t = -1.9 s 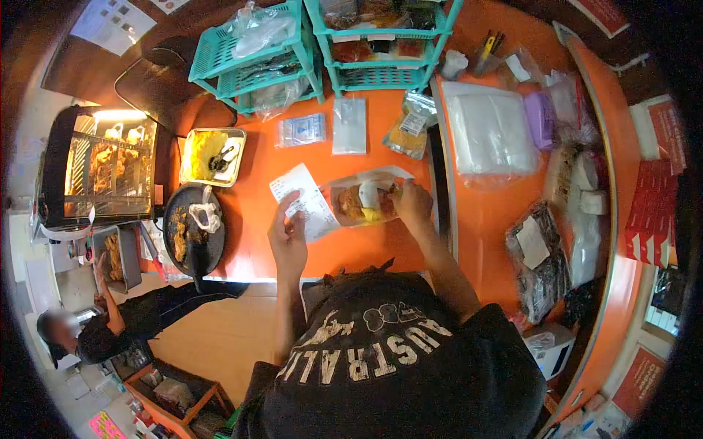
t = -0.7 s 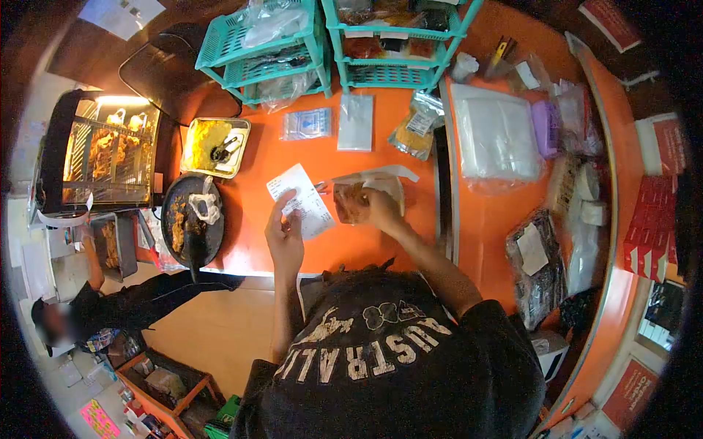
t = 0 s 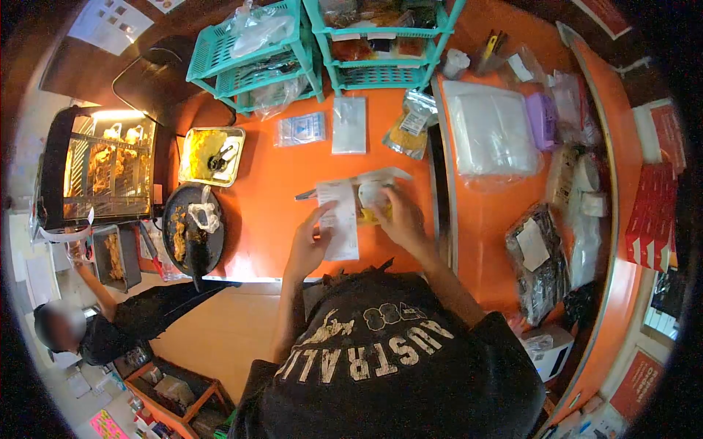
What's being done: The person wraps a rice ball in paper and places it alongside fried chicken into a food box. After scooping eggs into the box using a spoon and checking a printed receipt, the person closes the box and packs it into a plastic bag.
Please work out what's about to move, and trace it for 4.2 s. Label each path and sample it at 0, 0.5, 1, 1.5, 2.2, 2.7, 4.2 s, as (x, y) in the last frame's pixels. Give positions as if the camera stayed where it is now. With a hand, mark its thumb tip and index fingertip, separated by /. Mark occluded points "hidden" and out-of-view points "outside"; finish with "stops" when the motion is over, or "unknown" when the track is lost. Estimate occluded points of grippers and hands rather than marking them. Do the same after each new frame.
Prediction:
printed paper receipt: (338, 221) (455, 213) (473, 205) stops
left hand: (328, 231)/(332, 207) (321, 206)/(315, 192) (337, 206)/(328, 181) (351, 215)/(343, 205) (337, 201)/(333, 188) (336, 204)/(339, 197) (365, 232)/(368, 194)
right hand: (377, 207)/(386, 179) (475, 202)/(484, 195) (481, 197)/(488, 184) (383, 225)/(394, 194) (402, 217)/(401, 191) (387, 228)/(405, 187) (398, 228)/(397, 210)

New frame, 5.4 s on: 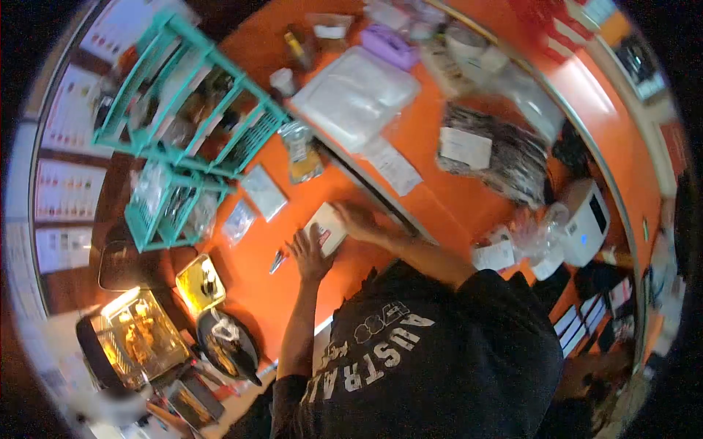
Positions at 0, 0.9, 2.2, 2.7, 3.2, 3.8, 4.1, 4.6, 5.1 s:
red and white cardboard food box: (325, 229) (348, 257) (335, 257) stops
long white label strip: (547, 264) (547, 264) (540, 276) (524, 276) (524, 279) (526, 280) (536, 285) (543, 286) (538, 281)
left hand: (337, 250)/(314, 225) (353, 279)/(344, 251) (422, 277)/(428, 260) (494, 306)/(490, 302) (498, 309)/(493, 308) (498, 309)/(492, 306) (509, 332)/(512, 324) (512, 328)/(512, 323) (504, 324)/(506, 317)
right hand: (335, 212)/(333, 202) (353, 239)/(359, 237) (539, 291)/(535, 287) (505, 311)/(503, 304) (496, 324)/(490, 322) (504, 328)/(500, 324) (510, 332)/(511, 327) (518, 339)/(517, 332) (513, 335)/(515, 331)

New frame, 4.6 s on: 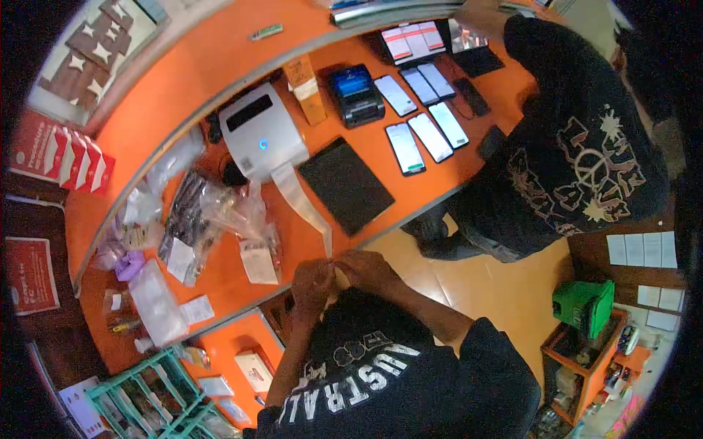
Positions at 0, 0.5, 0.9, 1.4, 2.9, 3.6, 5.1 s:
red and white cardboard food box: (255, 371) (255, 371) (255, 371) (255, 371) (245, 374) (242, 378) (244, 381)
small white sticker label: hidden hidden (301, 261) (290, 306) (227, 348) (223, 343) (263, 370)
left hand: (330, 269)/(326, 265) (329, 270)/(323, 266) (299, 272)/(297, 273) (291, 318)/(285, 319) (263, 370)/(241, 370) (262, 370)/(238, 371) (268, 374)/(238, 373)
right hand: (342, 267)/(338, 261) (338, 270)/(340, 261) (348, 259)/(355, 254) (290, 306)/(299, 302) (228, 349)/(229, 344) (225, 347)/(225, 339) (253, 364)/(263, 352)

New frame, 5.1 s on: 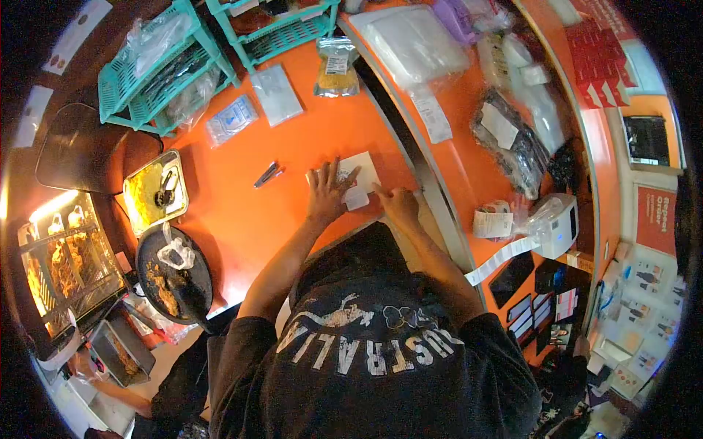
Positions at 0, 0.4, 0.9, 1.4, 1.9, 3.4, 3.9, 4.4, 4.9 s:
clear plastic carrier bag: hidden hidden hidden hidden hidden (517, 36) (395, 159) (466, 108) (446, 114)
left hand: (345, 202)/(358, 167) (346, 203)/(358, 168) (362, 204)/(359, 168) (355, 200)/(359, 168) (356, 203)/(360, 168) (369, 178)/(367, 154) (303, 146)/(320, 132) (349, 118)/(361, 104) (378, 104)/(380, 104)
right hand: (372, 190)/(385, 203) (357, 200)/(361, 208) (361, 200)/(363, 201) (365, 196)/(364, 204) (384, 195)/(390, 198) (527, 6)/(522, 11) (446, 107)/(419, 117) (503, 98)/(490, 88) (484, 100)/(480, 90)

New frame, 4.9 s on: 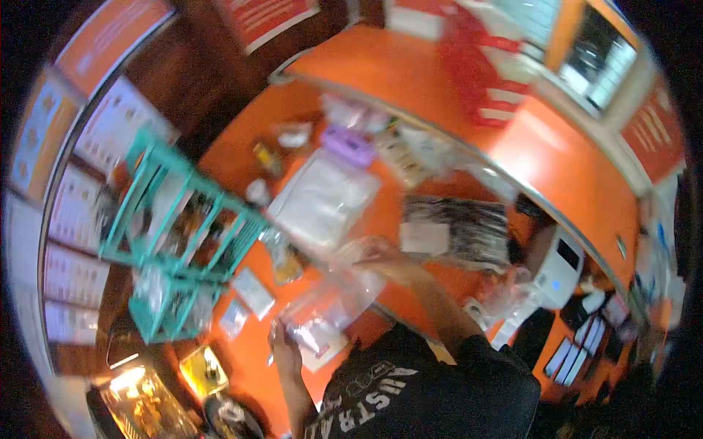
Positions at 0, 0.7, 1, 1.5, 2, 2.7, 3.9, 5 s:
red and white cardboard food box: (323, 346) (323, 346) (323, 346) (323, 346) (323, 346) (323, 346) (323, 346) (246, 360)
clear plastic carrier bag: (330, 299) (267, 343) (266, 356) (238, 351) (245, 368) (253, 348) (237, 369) (299, 364)
left hand: (276, 321)/(283, 315) (290, 350)/(285, 345) (274, 361)/(273, 361) (226, 389)/(224, 395) (234, 358)/(225, 349) (247, 383)/(239, 373) (286, 380)/(252, 372) (297, 393)/(278, 369)
right hand: (353, 266)/(354, 251) (279, 355)/(292, 341) (277, 356)/(288, 353) (267, 296)/(274, 293) (237, 363)/(234, 359) (256, 333)/(242, 325) (229, 377)/(226, 377) (260, 386)/(220, 348)

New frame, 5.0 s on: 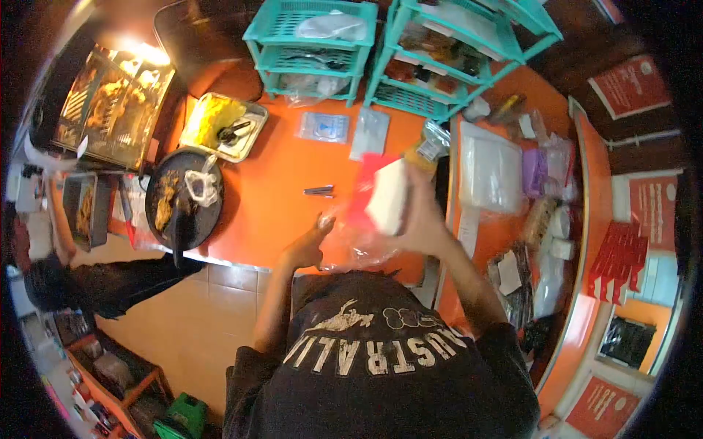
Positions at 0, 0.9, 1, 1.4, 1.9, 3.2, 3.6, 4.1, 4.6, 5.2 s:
red and white cardboard food box: (380, 195) (384, 225) (389, 227) (415, 230) (373, 219) (358, 236) (353, 234) (376, 245) (354, 237) (384, 222)
clear plastic carrier bag: (357, 236) (383, 219) (386, 223) (411, 223) (396, 228) (347, 240) (351, 253) (335, 238) (311, 235) (372, 197)
left hand: (316, 253)/(332, 217) (327, 222)/(348, 188) (354, 229)/(373, 191) (401, 228)/(400, 199) (433, 297)/(439, 285) (366, 226)/(349, 203) (353, 222)/(353, 211) (357, 219)/(379, 207) (317, 200)/(328, 179) (362, 191)/(372, 188)
right hand: (379, 237)/(404, 164) (412, 252)/(411, 238) (404, 245)/(398, 233) (413, 245)/(434, 205) (361, 237)/(370, 210) (340, 247)/(345, 222) (362, 278)/(369, 238) (391, 245)/(369, 226) (385, 259)/(382, 242) (384, 279)/(396, 273)

